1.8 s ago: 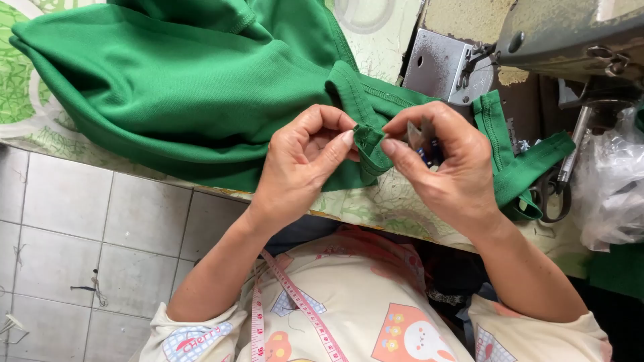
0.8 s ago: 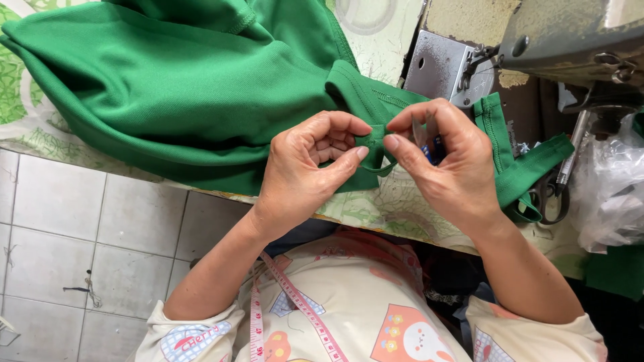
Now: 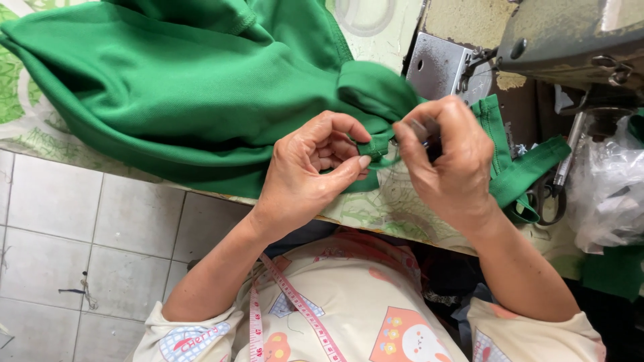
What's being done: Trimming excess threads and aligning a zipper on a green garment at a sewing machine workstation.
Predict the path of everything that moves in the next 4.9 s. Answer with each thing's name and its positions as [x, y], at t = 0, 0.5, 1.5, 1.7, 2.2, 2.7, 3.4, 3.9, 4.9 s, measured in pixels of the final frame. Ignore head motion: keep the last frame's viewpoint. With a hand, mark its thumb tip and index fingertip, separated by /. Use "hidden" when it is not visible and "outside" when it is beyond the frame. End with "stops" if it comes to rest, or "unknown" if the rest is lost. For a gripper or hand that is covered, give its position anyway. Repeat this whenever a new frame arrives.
blue thread snips: [431, 143] [411, 156] [407, 157] [399, 144] [401, 143] [407, 152] [426, 125] [423, 139] [425, 134]
left hand: [368, 160]/[363, 145] [359, 143]/[360, 130] [366, 146]/[360, 134] [370, 147]/[362, 137] [375, 144]/[374, 136] [365, 140]/[362, 128] [362, 142]/[359, 127] [370, 147]/[355, 131] [363, 146]/[365, 142]
right hand: [403, 122]/[414, 129] [380, 157]/[389, 151] [384, 148]/[387, 158] [395, 144]/[391, 169] [396, 140]/[399, 169] [381, 149]/[395, 158] [410, 128]/[417, 143] [383, 147]/[394, 133] [399, 136]/[406, 133]

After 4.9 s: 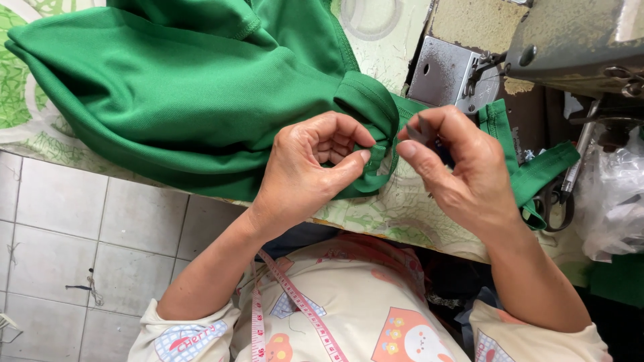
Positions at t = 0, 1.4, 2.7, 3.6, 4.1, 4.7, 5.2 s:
blue thread snips: [431, 141] [400, 166] [389, 162] [386, 159] [401, 166] [414, 160] [418, 156]
left hand: [367, 152]/[369, 148] [360, 155]/[351, 147] [358, 154]/[341, 141] [360, 152]/[336, 138] [361, 153]/[336, 136] [362, 152]/[342, 138] [371, 163]/[357, 155]
right hand: [404, 143]/[411, 140] [374, 165]/[380, 160] [377, 162]/[381, 153] [379, 160]/[383, 151] [376, 164]/[382, 163] [390, 153]/[391, 156] [380, 161]/[396, 163]

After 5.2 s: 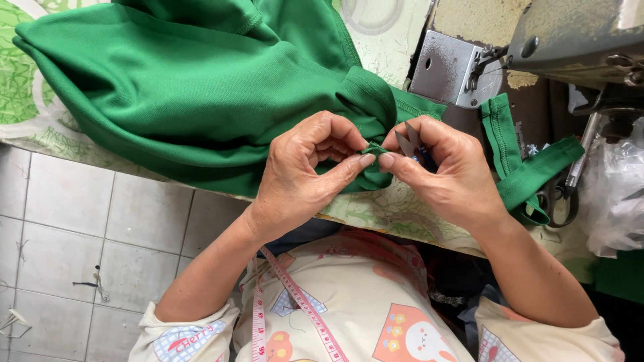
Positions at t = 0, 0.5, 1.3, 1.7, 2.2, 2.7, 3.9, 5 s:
green garment: [219, 96] [219, 96] [220, 95] [220, 96] [224, 98] [222, 98] [223, 96] [234, 83]
blue thread snips: [419, 151] [418, 155] [409, 162] [413, 157] [413, 181] [412, 166] [421, 167] [431, 143]
left hand: [371, 158]/[358, 150] [365, 157]/[359, 155] [377, 176]/[372, 174] [359, 164]/[367, 163] [364, 160]/[351, 158] [366, 158]/[361, 158] [370, 155]/[362, 158] [378, 153]/[365, 158]
right hand: [381, 156]/[397, 159] [379, 161]/[387, 161] [377, 166]/[383, 173] [377, 158]/[382, 168] [379, 163]/[380, 161] [380, 156]/[383, 155] [389, 154]/[391, 155] [389, 146]/[399, 163]

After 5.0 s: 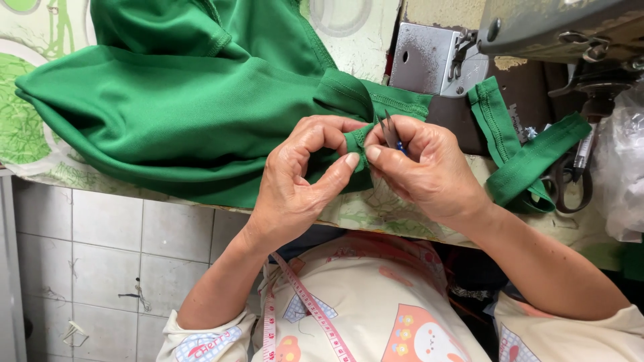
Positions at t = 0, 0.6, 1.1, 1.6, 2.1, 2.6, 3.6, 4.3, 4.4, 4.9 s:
green garment: [204, 107] [140, 114] [115, 116] [129, 102] [153, 81] [175, 82] [178, 96] stops
blue thread snips: [397, 144] [410, 160] [424, 178] stops
small razor blade: hidden hidden hidden hidden [431, 108] [380, 136] [355, 151] stops
left hand: [353, 157]/[341, 164] [267, 156]/[261, 164] [234, 154]/[229, 154] [245, 138]/[239, 144] [273, 120]/[264, 126] [310, 128]/[301, 140] [333, 150]/[324, 160] [335, 149]/[325, 160] [334, 149]/[324, 161] [336, 153]/[326, 161]
right hand: [368, 147]/[381, 163] [338, 162]/[316, 138] [395, 156]/[379, 139] [414, 116]/[420, 107] [440, 111]/[439, 103] [390, 143]/[387, 136] [365, 163]/[365, 158] [358, 166]/[356, 159] stops

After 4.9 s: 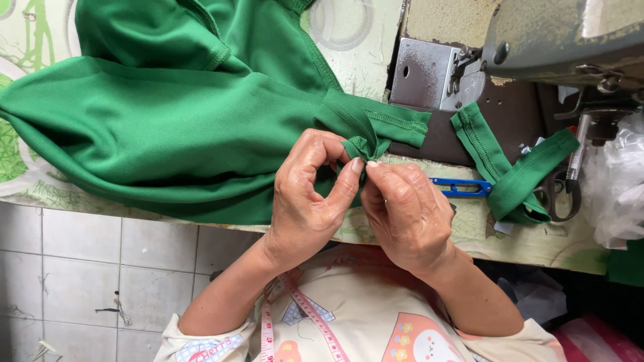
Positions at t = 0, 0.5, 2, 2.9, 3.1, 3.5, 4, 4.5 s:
small razor blade: [368, 162] [387, 139] hidden [382, 173] [378, 170] stops
left hand: [355, 161]/[344, 168] [363, 168]/[349, 174] [369, 177]/[359, 180] [358, 168]/[344, 174] [359, 167]/[347, 174] stops
right hand: [374, 173]/[372, 168] [388, 169]/[384, 162] [383, 168]/[388, 174] [388, 180]/[392, 175] [386, 177]/[387, 175] [384, 176]/[387, 173] [381, 175]/[381, 175] [381, 175]/[383, 179]

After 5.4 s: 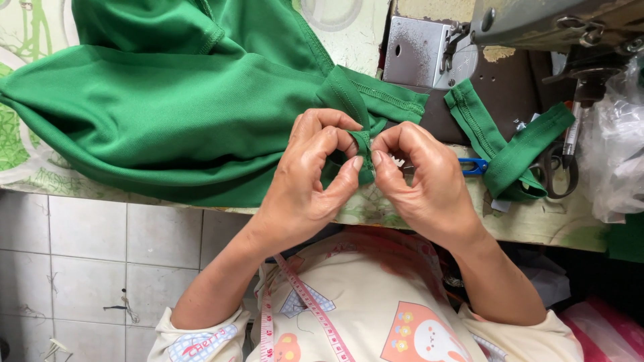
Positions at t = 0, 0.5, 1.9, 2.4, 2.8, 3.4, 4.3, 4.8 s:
small razor blade: [399, 163] [406, 159] [415, 165] [409, 155] [411, 152] [414, 148] [385, 137] [379, 137]
left hand: [356, 161]/[348, 162] [357, 157]/[351, 159] [360, 159]/[349, 157] [361, 157]/[350, 160] [363, 151]/[355, 155] [369, 148]/[356, 150] [363, 137]/[346, 144] [363, 138]/[347, 146]
right hand: [380, 156]/[380, 160] [378, 150]/[378, 155] [378, 155]/[382, 161] [377, 157]/[382, 161] [379, 155]/[383, 159] [383, 146]/[387, 152] [401, 143]/[398, 139] [387, 144]/[391, 139]

